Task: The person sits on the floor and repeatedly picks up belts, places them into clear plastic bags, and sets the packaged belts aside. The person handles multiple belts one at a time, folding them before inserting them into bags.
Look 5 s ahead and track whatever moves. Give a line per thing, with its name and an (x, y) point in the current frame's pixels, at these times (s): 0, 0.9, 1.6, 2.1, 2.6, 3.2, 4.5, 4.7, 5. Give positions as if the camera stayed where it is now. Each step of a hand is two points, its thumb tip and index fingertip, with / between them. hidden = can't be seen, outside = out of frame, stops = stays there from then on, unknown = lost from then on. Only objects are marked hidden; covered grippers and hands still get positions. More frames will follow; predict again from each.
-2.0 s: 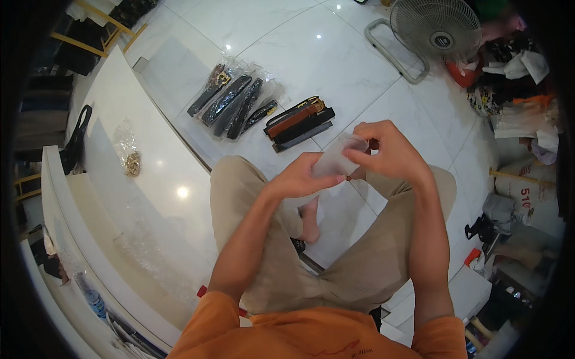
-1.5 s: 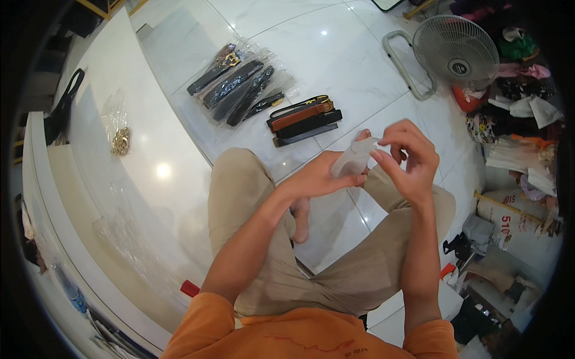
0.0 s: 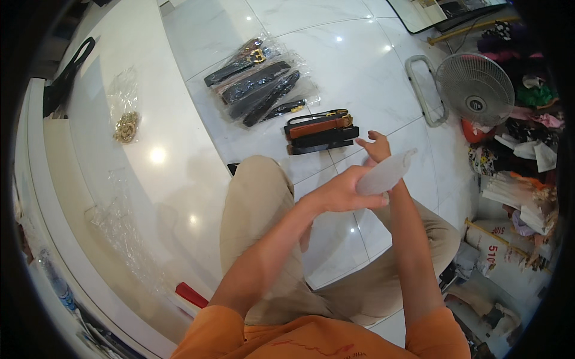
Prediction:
frosted plastic sleeve: (379, 178) (368, 182) (370, 227) (359, 235) (354, 243) (353, 244) (364, 243) (360, 242) (358, 240)
wide black folded belt: (325, 137) (330, 140) (510, 211) (484, 242) (463, 230) (420, 235) (376, 240) (367, 241) (363, 243)
left hand: (384, 205)/(388, 190) (382, 196)/(386, 182) (377, 212)/(385, 205) (373, 226)/(379, 217) (377, 230)/(381, 223) (377, 232)/(382, 225) (377, 239)/(380, 226) (375, 238)/(381, 222) (371, 240)/(381, 223)
right hand: (357, 138)/(371, 132) (362, 134)/(361, 133) (540, 228)/(542, 207) (518, 219)/(524, 192) (495, 199)/(501, 174) (452, 195)/(455, 172) (394, 215)/(396, 194) (388, 218)/(387, 197) (391, 215)/(387, 202)

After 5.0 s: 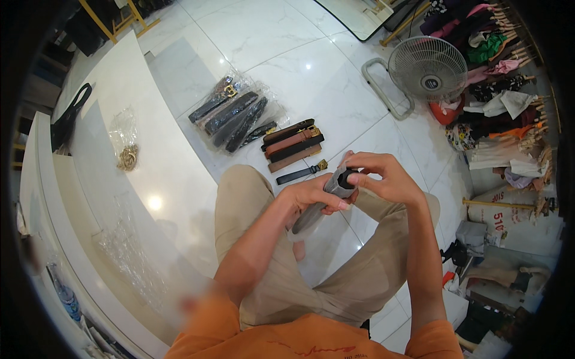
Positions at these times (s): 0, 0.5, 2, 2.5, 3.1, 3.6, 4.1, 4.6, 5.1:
frosted plastic sleeve: (321, 199) (325, 201) (267, 116) (240, 118) stops
wide black folded belt: (323, 197) (324, 201) (266, 118) (240, 118) stops
clear plastic bag: hidden hidden hidden hidden hidden hidden (122, 220) (339, 192) (365, 171)
left hand: (344, 209)/(352, 197) (344, 215)/(356, 201) (258, 121)/(256, 120) (249, 123)/(252, 123) (262, 116)/(260, 117) (145, 220)/(126, 221) (137, 229)/(124, 226) (304, 214)/(304, 194) (358, 209)/(359, 156)
right hand: (351, 180)/(346, 171) (360, 170)/(354, 164) (278, 100)/(279, 107) (247, 107)/(252, 111) (304, 130)/(302, 145) (347, 143)/(339, 153) (345, 153)/(337, 161) (374, 215)/(392, 183) (372, 198)/(372, 194)

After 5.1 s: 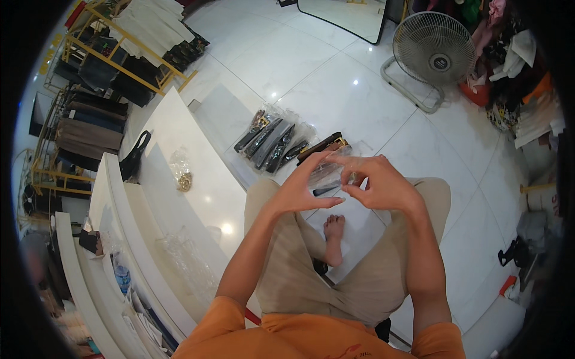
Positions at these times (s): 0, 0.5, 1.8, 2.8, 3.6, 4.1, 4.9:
black belt with gold plate buckle: (327, 188) (327, 188) hidden (330, 113) (324, 134) (315, 144) (315, 164)
clear plastic bag: (340, 166) (321, 165) (293, 148) (313, 180) (307, 180) (310, 180) (312, 182)
left hand: (339, 202)/(336, 154) (334, 186)/(333, 171) (313, 161)/(318, 148) (324, 190)/(344, 184) (325, 170)/(343, 173) (328, 181)/(345, 178) (330, 187)/(345, 180)
right hand: (347, 190)/(350, 187) (353, 153)/(354, 149) (351, 184)/(352, 187) (343, 113)/(351, 106) (331, 140)/(341, 132) (327, 141)/(334, 131) (319, 148)/(326, 137)

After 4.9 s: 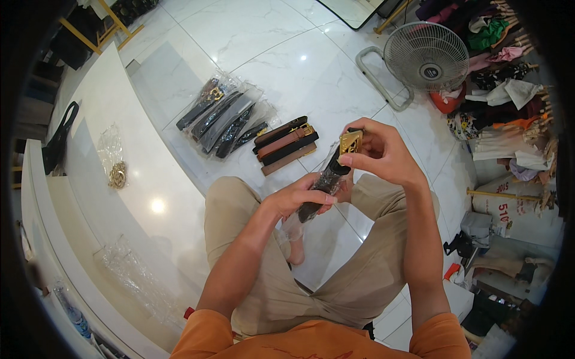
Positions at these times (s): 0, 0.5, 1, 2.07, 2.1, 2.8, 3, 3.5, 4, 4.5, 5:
black belt with gold plate buckle: (329, 180) (314, 199) (321, 190) (294, 133) (289, 125) (209, 119) (213, 116) stops
clear plastic bag: (313, 197) (314, 197) (323, 185) (298, 125) (294, 118) (213, 117) (216, 113) stops
clear plastic bag: hidden hidden hidden hidden hidden hidden hidden hidden hidden (136, 278) (292, 175)
left hand: (332, 202)/(342, 191) (332, 198)/(342, 189) (336, 199)/(346, 179) (255, 129)/(276, 121) (237, 128)/(259, 117) (206, 151)/(216, 141) (211, 145)/(221, 137) (201, 139)/(211, 131) (144, 256)/(129, 268) (129, 269)/(130, 272) (287, 232)/(290, 240)
right hand: (340, 161)/(343, 143) (341, 162)/(342, 151) (357, 133)/(354, 132) (321, 95)/(318, 99) (318, 87)/(314, 91) (222, 96)/(227, 98) (236, 90)/(242, 91) (312, 170)/(314, 171) (330, 160)/(325, 159) (327, 167)/(323, 164) (320, 199)/(309, 176)

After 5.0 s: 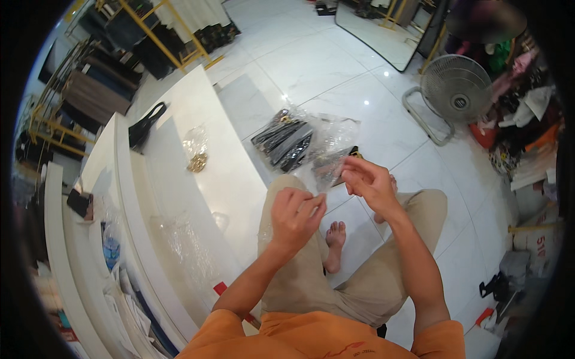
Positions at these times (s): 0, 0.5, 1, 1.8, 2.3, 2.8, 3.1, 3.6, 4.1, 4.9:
clear plastic bag: (328, 157) (346, 163) (357, 186) (362, 180) (361, 188) (358, 190) (347, 175) (345, 176) (341, 177) (349, 198)
black folded belt: (340, 172) (340, 172) (340, 172) (340, 172) (340, 172) (340, 172) (340, 172) (340, 172) (347, 167) (401, 127)
left hand: (320, 199)/(320, 200) (349, 165)/(350, 153) (358, 171)/(362, 170) (365, 185)/(367, 178) (366, 198)/(369, 180) (365, 204)/(374, 188) (359, 180)/(363, 166) (357, 176)/(365, 165) (356, 174)/(364, 163) (355, 193)/(377, 190)
right hand: (345, 175)/(341, 163) (362, 171)/(363, 164) (376, 170)/(374, 150) (384, 172)/(379, 168) (378, 189)/(377, 183) (376, 191)/(380, 189) (367, 141)/(370, 145) (355, 167)/(364, 167) (369, 162)/(373, 161) (461, 106)/(464, 97)

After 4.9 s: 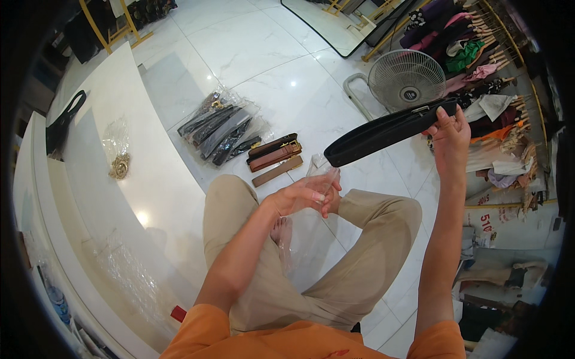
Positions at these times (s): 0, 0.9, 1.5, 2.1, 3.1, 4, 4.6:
clear plastic bag: (310, 202) (300, 204) (297, 201) (328, 149) (236, 119) (222, 127) (222, 127)
black folded belt: (391, 131) (313, 169) (299, 199) (318, 165) (231, 122) (217, 129) (217, 129)
left hand: (319, 198)/(339, 190) (314, 184)/(336, 178) (309, 179)/(333, 175) (328, 176)/(333, 170) (224, 142)/(224, 137) (230, 131)/(226, 127) (133, 244)/(114, 256)
right hand: (441, 111)/(442, 101) (334, 144)/(333, 129) (323, 165)/(323, 165) (380, 107)/(387, 98) (247, 107)/(250, 111) (277, 136)/(276, 145) (332, 144)/(322, 152)

